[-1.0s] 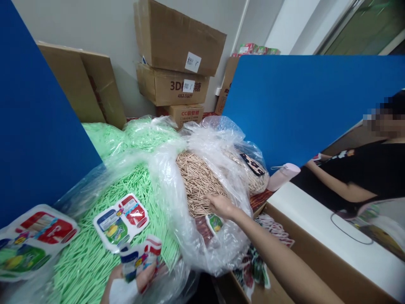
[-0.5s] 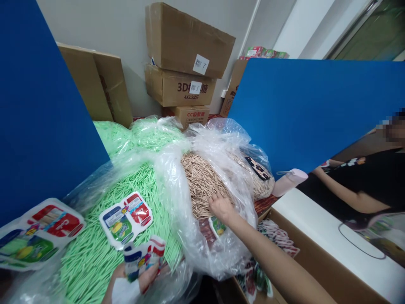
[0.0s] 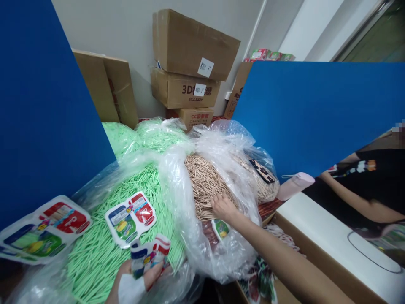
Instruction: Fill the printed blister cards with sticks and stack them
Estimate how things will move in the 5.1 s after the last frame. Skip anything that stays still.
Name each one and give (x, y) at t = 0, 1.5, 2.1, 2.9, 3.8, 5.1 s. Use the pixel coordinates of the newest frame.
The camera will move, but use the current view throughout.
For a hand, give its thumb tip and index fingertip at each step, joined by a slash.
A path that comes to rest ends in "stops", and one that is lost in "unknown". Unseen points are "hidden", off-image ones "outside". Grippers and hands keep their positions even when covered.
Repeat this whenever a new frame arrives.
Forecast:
printed blister card with red and green cans: (151, 255) (188, 194) (161, 234) (159, 240) (120, 257) (100, 255)
bunch of brown sticks: hidden (217, 201) (213, 198) (174, 214) hidden hidden
left hand: (161, 260)/(161, 267) (198, 192)/(197, 188) (176, 239)/(175, 236) (165, 243)/(163, 246) (123, 260)/(115, 276) (100, 271)/(79, 293)
right hand: (216, 205)/(214, 205) (212, 197)/(212, 202) (210, 189)/(206, 193) (172, 221)/(165, 213) (115, 252)/(131, 250) (158, 274)/(157, 277)

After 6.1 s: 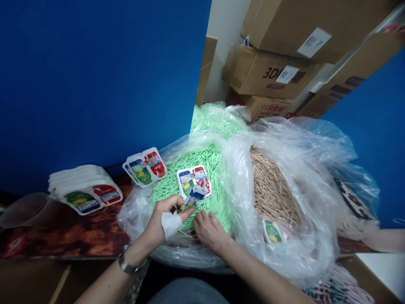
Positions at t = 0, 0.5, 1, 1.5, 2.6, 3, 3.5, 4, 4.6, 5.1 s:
printed blister card with red and green cans: (192, 198) (188, 197) (185, 184) (196, 172) (183, 188) (192, 194) (193, 198) (190, 194) stops
bunch of green sticks: hidden hidden (192, 229) (196, 209) (198, 205) (235, 174) (220, 187) (218, 193) (216, 196) (208, 193)
left hand: (192, 208)/(181, 213) (188, 206)/(177, 212) (186, 185)/(177, 194) (201, 178)/(195, 185) (181, 199)/(170, 205) (190, 210)/(181, 217) (193, 211)/(190, 217) (190, 209)/(189, 215) (185, 208)/(187, 214) (185, 209)/(189, 211)
right hand: (197, 225)/(197, 225) (195, 224)/(194, 224) (203, 229)/(209, 236) (196, 210)/(196, 215) (193, 209)/(193, 215) (237, 173)/(225, 175) (212, 189)/(201, 190) (215, 193)/(204, 193) (212, 195)/(198, 195) (204, 195)/(195, 189)

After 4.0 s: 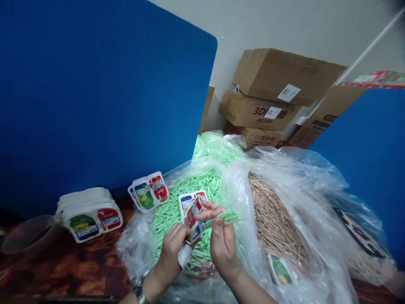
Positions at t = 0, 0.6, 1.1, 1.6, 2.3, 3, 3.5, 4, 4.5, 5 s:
printed blister card with red and green cans: (195, 220) (194, 220) (193, 221) (193, 227) (195, 231) (195, 231) (191, 233) (189, 227) (185, 227) (176, 217)
bunch of green sticks: (221, 219) (220, 222) (212, 219) hidden hidden hidden hidden hidden hidden hidden
left hand: (193, 237)/(193, 244) (189, 235)/(191, 242) (189, 236)/(194, 239) (188, 237)/(187, 241) (187, 241)/(185, 245) (186, 241)/(185, 245) (187, 240)/(184, 243) (187, 228)/(183, 228) (184, 227)/(183, 218) (171, 216)/(172, 210)
right hand: (218, 219)/(208, 219) (216, 221)/(203, 221) (208, 221)/(200, 215) (218, 203)/(212, 198) (218, 202)/(214, 208) (213, 205)/(209, 210) (201, 232)/(194, 197) (204, 220)/(201, 220) (200, 214)/(197, 216) (193, 209)/(192, 200)

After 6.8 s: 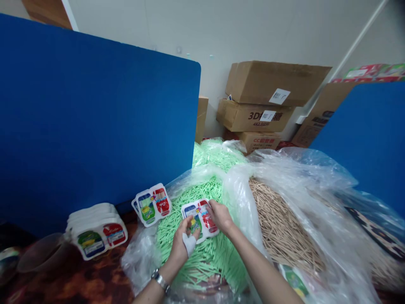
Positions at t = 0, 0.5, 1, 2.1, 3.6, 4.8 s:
printed blister card with red and green cans: (201, 220) (203, 223) (241, 245) (250, 255) (259, 256) (284, 235)
left hand: (199, 230)/(194, 217) (203, 227)/(189, 206) (226, 253)/(219, 249) (241, 263)/(234, 262) (250, 259)/(241, 259) (264, 239)/(259, 236)
right hand: (209, 207)/(209, 209) (206, 218)/(201, 217) (223, 241)/(226, 248) (287, 242)/(283, 241) (303, 244)/(298, 242) (293, 235)/(288, 237)

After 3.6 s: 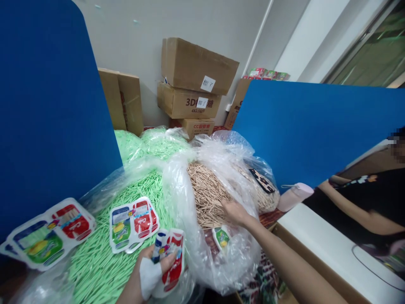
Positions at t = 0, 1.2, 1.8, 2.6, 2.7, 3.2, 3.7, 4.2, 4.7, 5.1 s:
printed blister card with red and green cans: (168, 258) (176, 231) (158, 259) (161, 261) (162, 260) (201, 256) (175, 246) (166, 243) (152, 246) (138, 247)
bunch of brown sticks: hidden hidden hidden hidden hidden (217, 207) (209, 212) (188, 224) hidden hidden
left hand: (176, 252)/(173, 252) (186, 227)/(185, 224) (168, 249)/(165, 245) (171, 252)/(167, 249) (171, 253)/(168, 247) (203, 246)/(204, 236) (186, 245)/(184, 243) (174, 247)/(170, 252) unknown
right hand: (226, 209)/(223, 208) (218, 206)/(216, 208) (215, 230)/(212, 228) (230, 219)/(227, 221) (228, 219)/(226, 221) (214, 205)/(209, 205) (205, 210)/(199, 217) (182, 227)/(174, 226) (169, 232)/(161, 213) (137, 242)/(149, 242)

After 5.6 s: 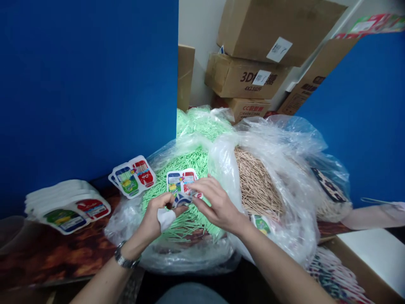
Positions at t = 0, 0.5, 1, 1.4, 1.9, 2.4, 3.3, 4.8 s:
printed blister card with red and green cans: (185, 199) (151, 203) (145, 209) (148, 208) (147, 206) (152, 190) (172, 192) (174, 197)
bunch of green sticks: hidden hidden hidden hidden hidden (176, 225) (202, 180) (200, 207)
left hand: (183, 206)/(171, 213) (157, 210)/(156, 208) (153, 212)/(153, 210) (155, 212)/(155, 210) (154, 209)/(154, 207) (159, 188)/(158, 188) (176, 207)/(168, 213) (176, 212)/(173, 220)
right hand: (197, 199)/(190, 192) (169, 243)/(170, 236) (174, 233)/(176, 226) (175, 230)/(174, 229) (177, 225)/(177, 227) (177, 225)/(183, 233) (201, 173)/(195, 179) (182, 199)/(174, 179)

